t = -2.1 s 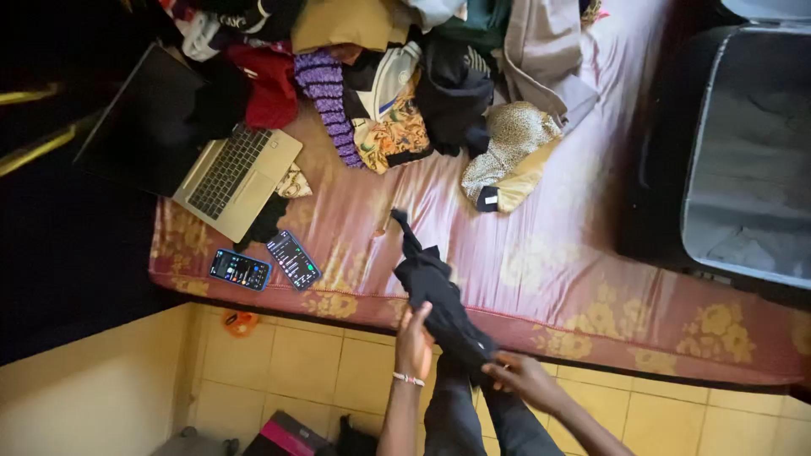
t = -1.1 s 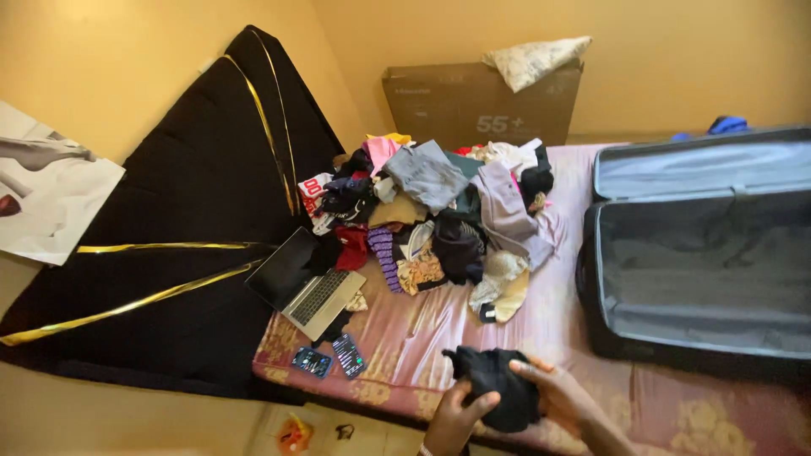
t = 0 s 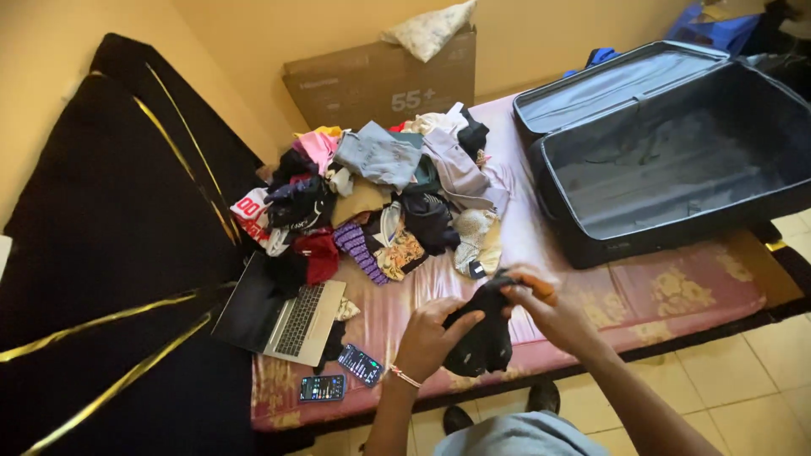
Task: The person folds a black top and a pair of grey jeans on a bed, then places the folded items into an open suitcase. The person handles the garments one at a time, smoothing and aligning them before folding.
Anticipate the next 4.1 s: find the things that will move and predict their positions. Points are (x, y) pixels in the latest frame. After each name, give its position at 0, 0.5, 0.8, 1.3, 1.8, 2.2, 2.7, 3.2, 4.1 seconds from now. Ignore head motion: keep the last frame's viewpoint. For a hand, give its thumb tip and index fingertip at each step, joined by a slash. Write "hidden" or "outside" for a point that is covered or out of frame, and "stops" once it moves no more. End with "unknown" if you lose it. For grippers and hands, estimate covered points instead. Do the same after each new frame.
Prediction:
black top with metal eyelets: (482, 332) (468, 315) (481, 296) (481, 317) (497, 366) (416, 399) (429, 352) (483, 379) (496, 383)
left hand: (481, 318)/(470, 310) (449, 272)/(446, 269) (424, 273)/(426, 272) (485, 315)/(488, 296) (450, 348)/(454, 343) (362, 362)/(358, 354) (431, 354)/(441, 347) (448, 395)/(444, 382) (408, 405)/(411, 400)
right hand: (509, 291)/(498, 290) (481, 308)/(476, 295) (529, 254)/(518, 236) (502, 291)/(490, 278) (571, 362)/(569, 356) (556, 293)/(566, 303) (466, 352)/(457, 346) (553, 319)/(545, 321) (606, 360)/(591, 351)

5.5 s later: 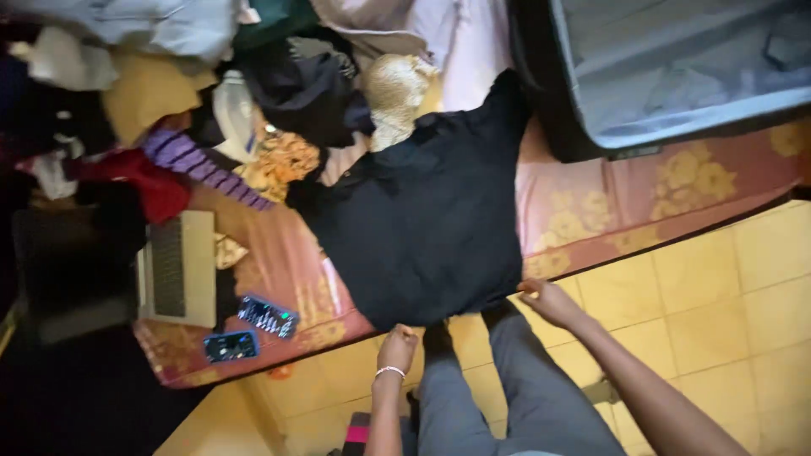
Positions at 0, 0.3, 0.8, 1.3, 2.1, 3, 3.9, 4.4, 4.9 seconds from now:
black top with metal eyelets: (424, 218) (426, 216) (419, 200) (410, 199) (421, 177) (423, 179) (376, 213) (348, 215) (366, 211)
left hand: (411, 334)/(408, 336) (474, 296)/(469, 295) (488, 207)/(477, 191) (453, 147)/(470, 149) (447, 123)/(451, 127) (447, 106)/(456, 104) (300, 261)/(305, 257) (308, 252)/(323, 243) (291, 254)/(321, 249)
right hand: (521, 296)/(522, 288) (510, 242)/(512, 244) (485, 100)/(484, 89) (500, 153)/(496, 150) (513, 161)/(515, 158) (482, 167)/(482, 161) (321, 232)/(325, 229) (236, 227)/(236, 213) (314, 230)/(316, 229)

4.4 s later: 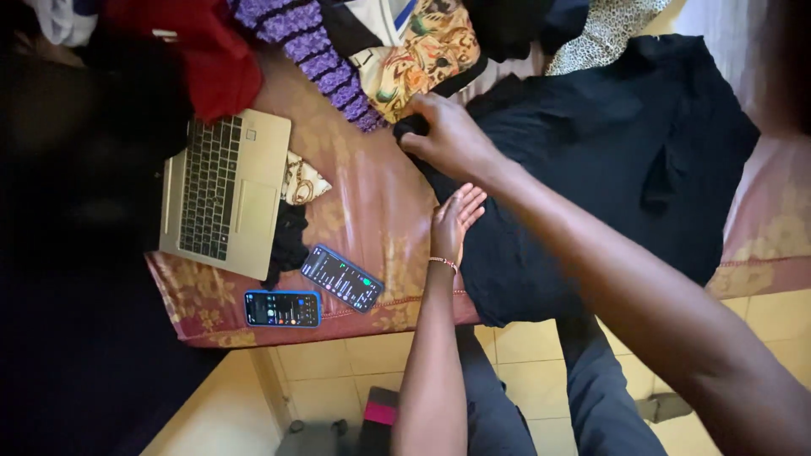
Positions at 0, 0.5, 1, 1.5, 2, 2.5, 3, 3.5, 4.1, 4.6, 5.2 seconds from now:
black top with metal eyelets: (596, 171) (605, 169) (611, 185) (601, 176) (597, 179) (595, 177) (603, 185) (610, 177) (610, 177) (643, 164) (668, 157)
left hand: (454, 195)/(469, 186) (423, 190)/(450, 189) (443, 200)/(449, 197) (428, 216)/(432, 212) (442, 190)/(430, 186) (466, 189)/(453, 193) (500, 213)/(489, 210) (515, 303)/(512, 296) outside outside (676, 164)/(667, 162)
right hand: (405, 137)/(408, 110) (545, 183)/(542, 181) (531, 236)/(546, 217) (552, 267)/(565, 269) (485, 303)/(503, 300) (497, 306)/(508, 304) (557, 287)/(553, 291) (599, 309)/(597, 310) outside outside (752, 281)/(768, 265)

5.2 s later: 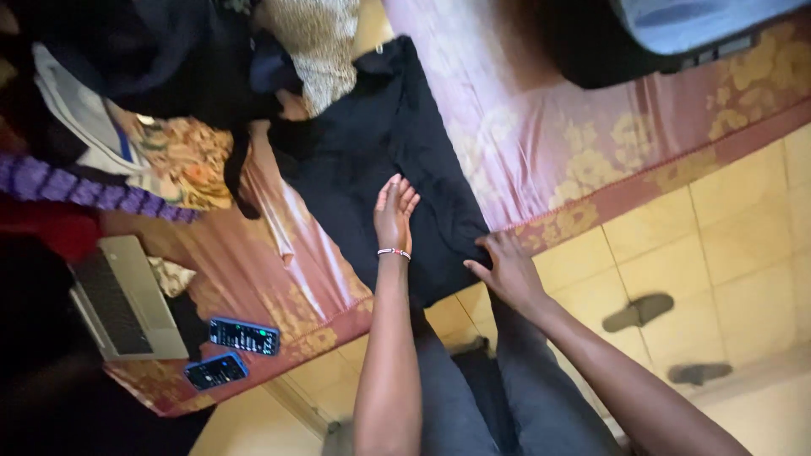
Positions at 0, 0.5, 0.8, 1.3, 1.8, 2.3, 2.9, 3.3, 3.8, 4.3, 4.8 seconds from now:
black top with metal eyelets: (387, 177) (348, 202) (318, 215) (318, 215) (318, 215) (318, 215) (318, 215) (323, 221) (330, 240) (296, 309) (286, 244)
leopard-print garment: (323, 44) (323, 44) (323, 44) (323, 44) (287, 10) outside stops
left hand: (391, 184)/(397, 176) (434, 227)/(427, 219) (358, 221)/(359, 215) (282, 208)/(285, 202) (287, 189)/(291, 178) (291, 216)/(295, 206) (339, 271)/(343, 267) (376, 287)/(374, 289) (377, 319)/(379, 310) (351, 361)/(361, 348) (260, 227)/(268, 220)
right hand: (467, 264)/(479, 244) (462, 274)/(467, 267) (447, 239)/(448, 237) (332, 70)/(339, 57) outside outside (458, 204)/(458, 212) (438, 259)/(442, 260) (444, 296)/(450, 304) (439, 317)/(435, 323) (368, 161)/(365, 162)

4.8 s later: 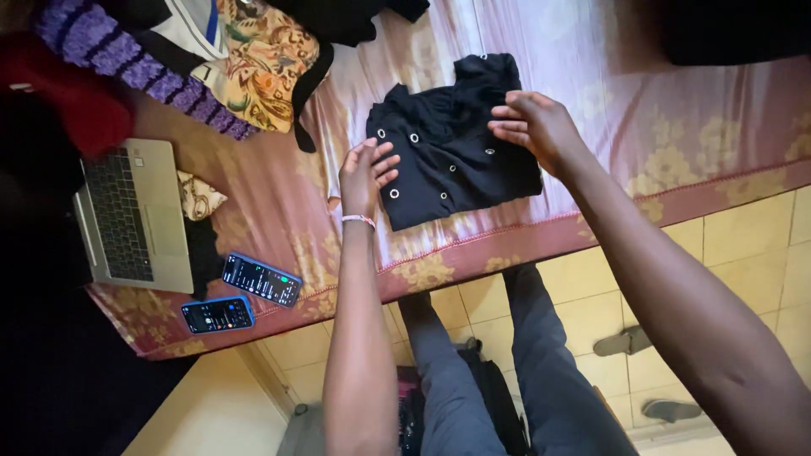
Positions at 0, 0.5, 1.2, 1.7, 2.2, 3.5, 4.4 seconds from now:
black top with metal eyelets: (454, 149) (457, 152) (490, 238) (483, 230) (608, 235) (810, 281) hidden
left hand: (367, 147)/(374, 145) (414, 225)/(422, 191) (422, 290)/(423, 272) (422, 232)/(398, 229) (454, 233)/(448, 206) unknown
right hand: (517, 100)/(507, 103) (529, 201)/(509, 177) (555, 239)/(554, 219) (523, 178)/(533, 178) (592, 201)/(585, 187) (739, 220)/(737, 197) outside

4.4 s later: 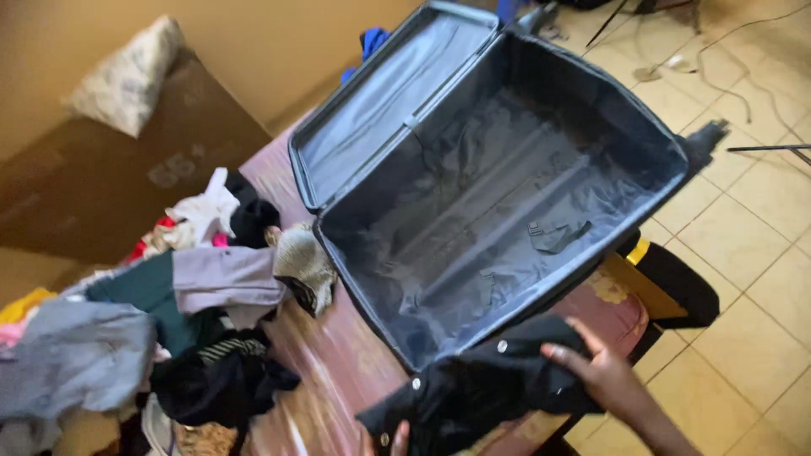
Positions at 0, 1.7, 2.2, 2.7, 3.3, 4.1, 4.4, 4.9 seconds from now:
grey jeans: (76, 355) (76, 355) (76, 355) (76, 355) (94, 369) outside outside outside
right hand: (551, 354)/(555, 329) outside outside outside (60, 436)/(74, 428) outside outside outside

